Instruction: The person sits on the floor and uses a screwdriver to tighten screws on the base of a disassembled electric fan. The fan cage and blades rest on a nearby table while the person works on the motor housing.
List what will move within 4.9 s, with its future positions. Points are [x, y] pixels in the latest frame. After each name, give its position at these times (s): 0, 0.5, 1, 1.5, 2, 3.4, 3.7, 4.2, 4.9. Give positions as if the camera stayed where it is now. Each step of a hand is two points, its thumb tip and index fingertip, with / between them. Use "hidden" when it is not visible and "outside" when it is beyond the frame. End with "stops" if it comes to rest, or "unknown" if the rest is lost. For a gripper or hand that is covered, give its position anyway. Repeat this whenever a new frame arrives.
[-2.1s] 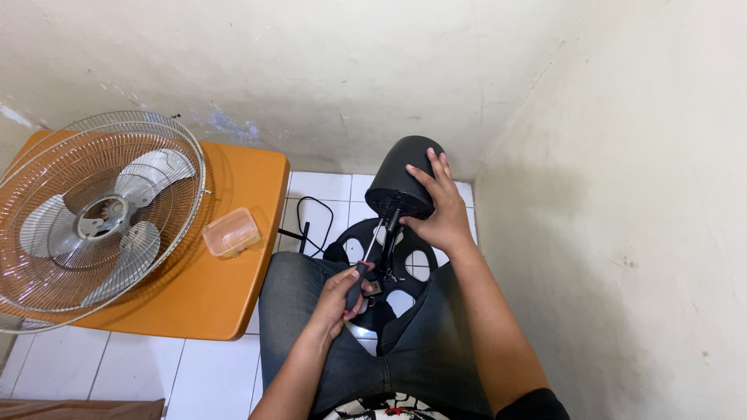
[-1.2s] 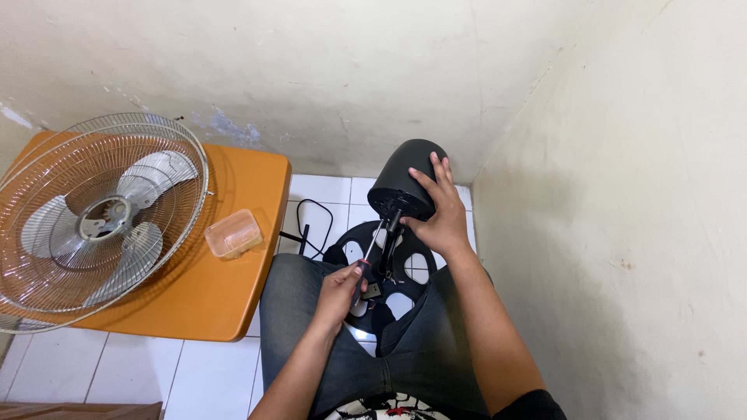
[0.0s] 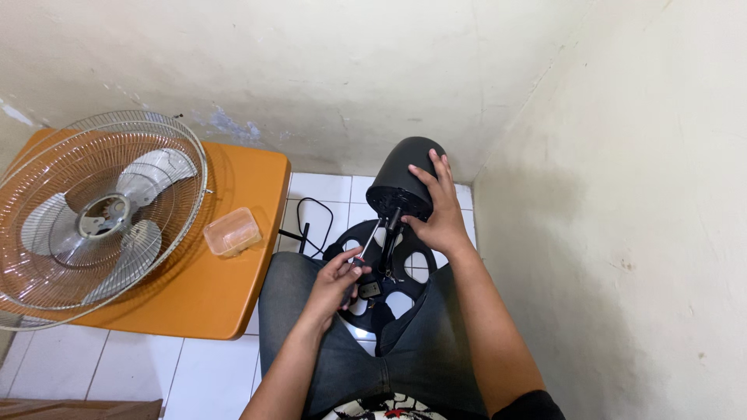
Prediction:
left hand: [357, 268]/[361, 248] [358, 266]/[368, 266] [350, 261]/[364, 256] [363, 265]/[362, 247] [344, 268]/[359, 253] [360, 265]/[360, 255] [349, 265]/[356, 253] [353, 272]/[356, 247] [356, 269]/[360, 268]

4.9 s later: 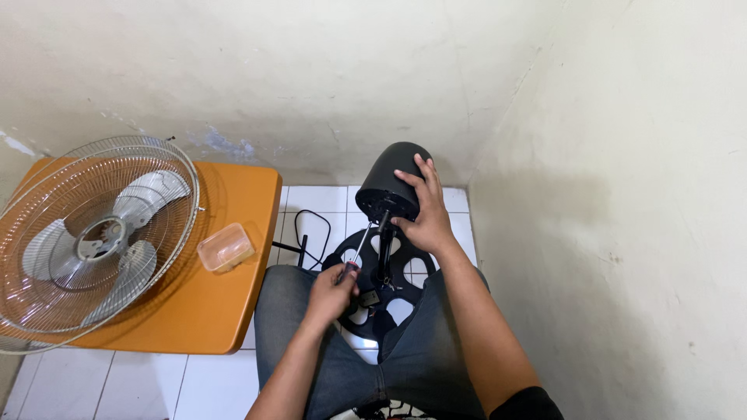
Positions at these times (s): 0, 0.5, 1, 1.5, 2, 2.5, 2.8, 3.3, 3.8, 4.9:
red and black screwdriver: [351, 264] [359, 271] [350, 264] [353, 263] [356, 265] [359, 268] [359, 265] [360, 268] [356, 257] [368, 210]
left hand: [352, 273]/[357, 272] [350, 275]/[370, 273] [344, 271]/[351, 263] [354, 276]/[353, 254] [350, 270]/[358, 249] [357, 273]/[361, 256] [354, 268]/[367, 249] [364, 271]/[363, 245] [357, 280]/[356, 246] [385, 204]/[381, 190]
right hand: [392, 224]/[397, 174] [391, 224]/[395, 175] [393, 223]/[397, 174] [392, 223]/[398, 174] [392, 224]/[396, 175] [392, 224]/[397, 176] [393, 223]/[398, 174] [394, 224]/[397, 175] [392, 224]/[396, 175] [395, 207]/[397, 179]

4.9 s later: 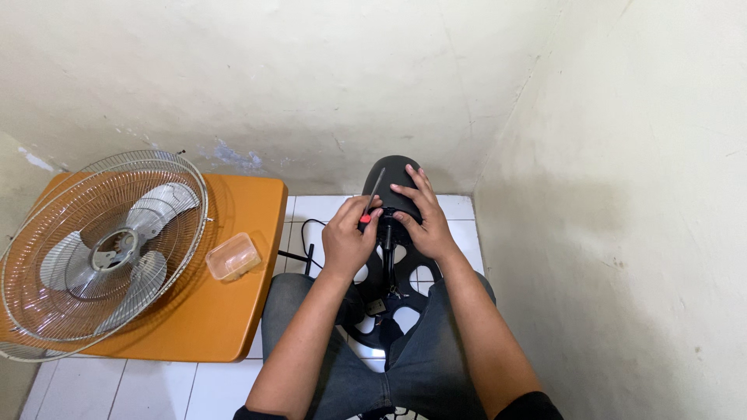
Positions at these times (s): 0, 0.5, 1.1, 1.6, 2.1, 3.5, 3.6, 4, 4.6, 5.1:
left hand: [381, 210]/[377, 197] [386, 212]/[385, 201] [388, 212]/[383, 200] [392, 215]/[380, 208] [384, 216]/[383, 209] [380, 214]/[370, 186] stops
right hand: [392, 214]/[393, 186] [397, 214]/[394, 199] [386, 225]/[405, 161] [389, 227]/[392, 175] [392, 231]/[392, 177] [396, 233]/[394, 182] [397, 243]/[393, 183] [396, 238]/[394, 180] [401, 239]/[405, 186] [388, 179]/[374, 180]

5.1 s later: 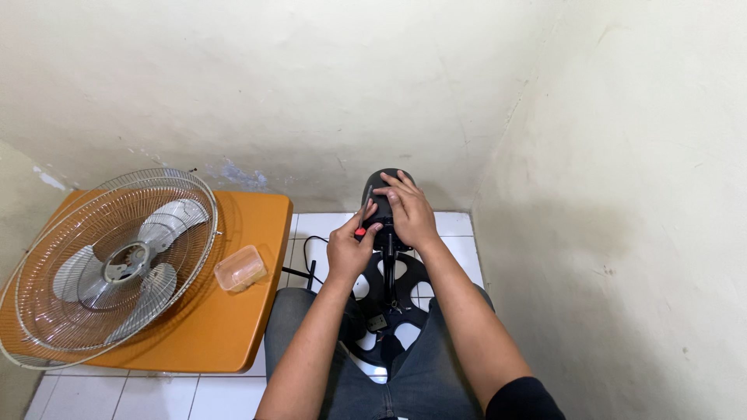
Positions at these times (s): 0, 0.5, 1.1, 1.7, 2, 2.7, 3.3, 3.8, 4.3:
red and black screwdriver: [360, 231] [361, 232] [348, 252] [368, 232] [366, 235] [357, 230] stops
left hand: [380, 226]/[371, 201] [380, 227]/[374, 203] [363, 246]/[362, 236] [384, 230]/[379, 203] [383, 230]/[377, 204] [380, 227]/[371, 199] stops
right hand: [388, 191]/[376, 192] [411, 196]/[392, 197] [416, 196]/[394, 197] [415, 196]/[394, 197] [420, 196]/[393, 195] [388, 234]/[392, 191] [393, 234]/[394, 188] [394, 235]/[401, 187] [400, 233]/[417, 190]

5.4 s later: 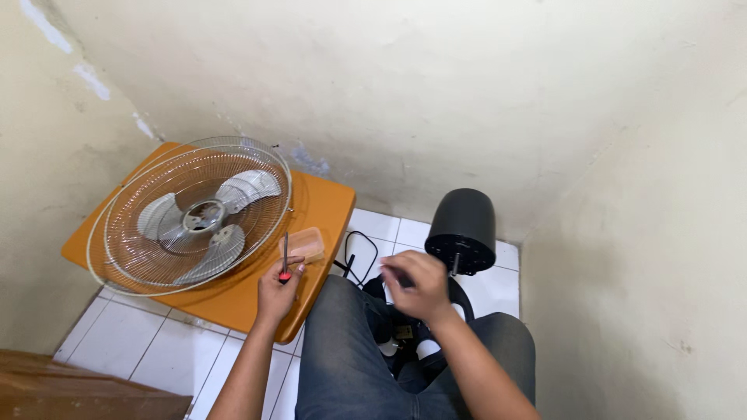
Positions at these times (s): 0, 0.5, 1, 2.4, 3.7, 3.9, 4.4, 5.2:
red and black screwdriver: [285, 275] [268, 280] [275, 283] [278, 275] [278, 276] [276, 276] stops
left hand: [302, 267]/[303, 260] [286, 271]/[287, 270] [292, 277]/[291, 282] [289, 267]/[290, 276] stops
right hand: [383, 267]/[384, 261] [317, 276]/[311, 243] [307, 275]/[310, 253] [306, 260]/[306, 248] [317, 260]/[317, 252] [316, 257]/[317, 255] [315, 260]/[315, 255] [305, 254]/[311, 247]

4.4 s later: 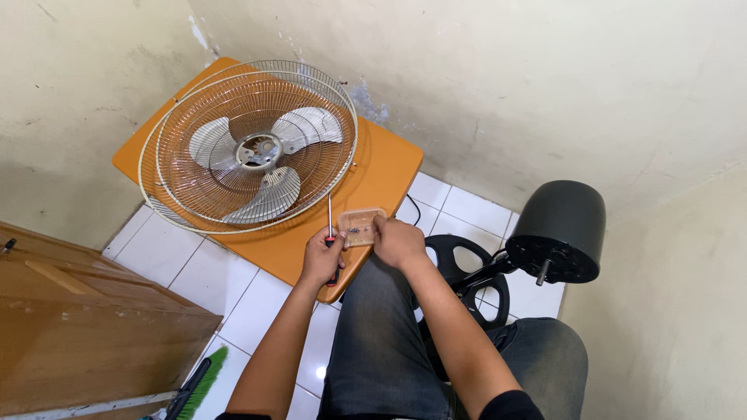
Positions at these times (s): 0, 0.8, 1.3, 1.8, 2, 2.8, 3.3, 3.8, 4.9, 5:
red and black screwdriver: [330, 239] [328, 239] [325, 242] [371, 282] [436, 302] [534, 359] [519, 352] [515, 349] [496, 336] [496, 335]
small metal screw: hidden hidden hidden [446, 236] [484, 257] [593, 316] [585, 316] [572, 308] [545, 285] [545, 285]
left hand: [345, 233]/[343, 243] [344, 231]/[343, 241] [341, 233]/[338, 247] [374, 274]/[381, 273] [434, 305]/[443, 299] [545, 371]/[547, 352] [527, 356]/[534, 346] [519, 353]/[529, 341] [501, 335]/[510, 324] [501, 335]/[510, 323]
right hand: [378, 231]/[378, 225] [371, 224]/[377, 217] [389, 212]/[392, 213] [454, 237]/[446, 230] [499, 265]/[487, 255] [602, 320]/[588, 314] [596, 319]/[578, 310] [604, 302]/[610, 286] [552, 281]/[599, 228] [551, 281]/[592, 226]

